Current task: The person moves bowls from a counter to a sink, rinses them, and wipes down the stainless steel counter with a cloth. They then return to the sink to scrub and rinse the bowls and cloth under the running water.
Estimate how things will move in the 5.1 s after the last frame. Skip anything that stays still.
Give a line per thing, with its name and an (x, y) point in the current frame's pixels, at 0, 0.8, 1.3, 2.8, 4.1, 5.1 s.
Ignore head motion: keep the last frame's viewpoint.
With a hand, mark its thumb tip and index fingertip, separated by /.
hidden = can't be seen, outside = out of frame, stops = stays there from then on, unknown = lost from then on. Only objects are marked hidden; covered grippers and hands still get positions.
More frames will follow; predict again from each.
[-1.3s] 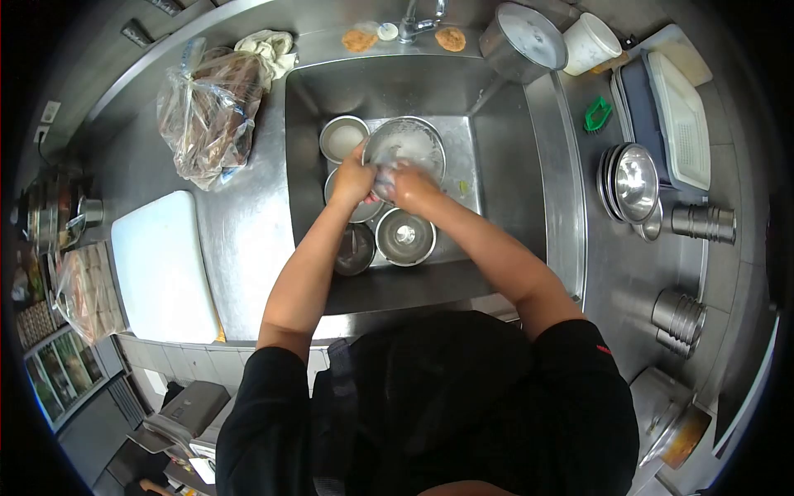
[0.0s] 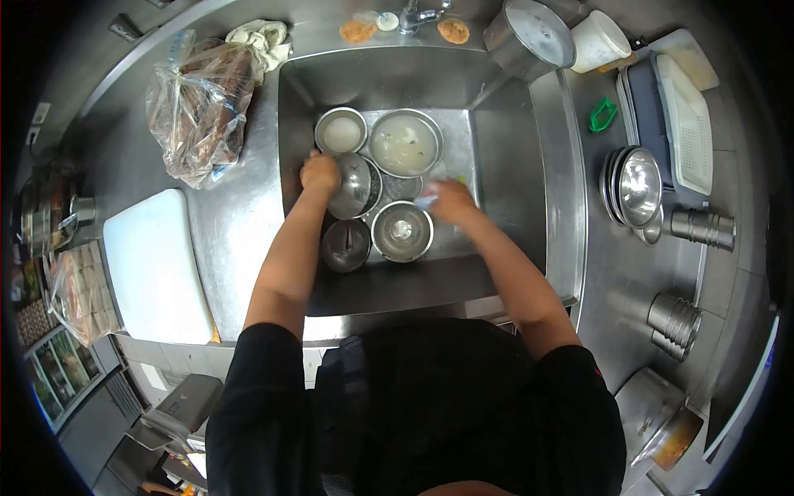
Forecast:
blue sponge: (427, 200) (488, 195) hidden (407, 162) (420, 159) (529, 23)
stainless steel bowl: (402, 232) (437, 208) (432, 141) (422, 177) (380, 140) (344, 187)
left hand: (336, 164)/(332, 157) (433, 211)/(427, 213) (434, 167)/(422, 177) (387, 187)/(388, 169) (359, 166)/(357, 149) (426, 140)/(409, 127)
right hand: (430, 204)/(428, 192) (485, 199)/(487, 181) (425, 160)/(409, 159) (409, 181)/(404, 168) (410, 158)/(426, 153) (532, 29)/(538, 12)

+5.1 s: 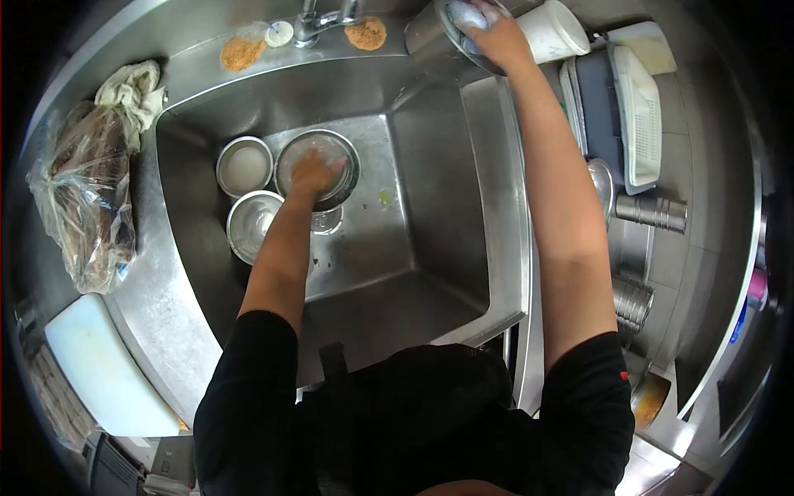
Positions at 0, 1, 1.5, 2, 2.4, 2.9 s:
blue sponge: (466, 16) (414, 160) (402, 189) (341, 211) (361, 214) (303, 245)
stainless steel bowl: (315, 167) (317, 171) (315, 176) (312, 189) (316, 219) (313, 216)
left hand: (340, 163)/(319, 148) (322, 214)/(312, 205) (330, 175)/(319, 179) (327, 201)/(323, 213) (295, 206)/(304, 219) (292, 222)/(300, 227)
right hand: (470, 24)/(479, 2) (410, 173)/(414, 145) (395, 197)/(399, 171) (332, 169)/(312, 171) (349, 174)/(337, 185) (305, 257)/(306, 240)

